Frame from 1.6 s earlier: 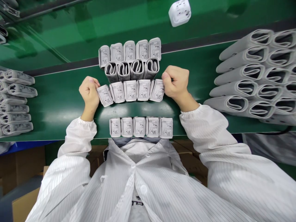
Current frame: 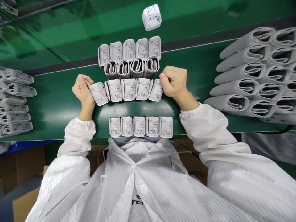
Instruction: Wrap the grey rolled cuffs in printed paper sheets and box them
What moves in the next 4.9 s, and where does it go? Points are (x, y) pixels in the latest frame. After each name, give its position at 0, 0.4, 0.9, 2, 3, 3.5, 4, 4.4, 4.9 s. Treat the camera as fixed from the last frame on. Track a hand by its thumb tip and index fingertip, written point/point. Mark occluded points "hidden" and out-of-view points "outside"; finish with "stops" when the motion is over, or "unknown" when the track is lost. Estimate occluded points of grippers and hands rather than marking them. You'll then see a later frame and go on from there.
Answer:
left hand: (76, 75)/(90, 87) (73, 74)/(88, 88) (75, 72)/(89, 87) (82, 70)/(93, 87) (84, 70)/(94, 87) (85, 70)/(96, 88) stops
right hand: (158, 75)/(157, 82) (160, 74)/(156, 82) (161, 74)/(157, 82) (164, 73)/(163, 83) (165, 71)/(164, 82) stops

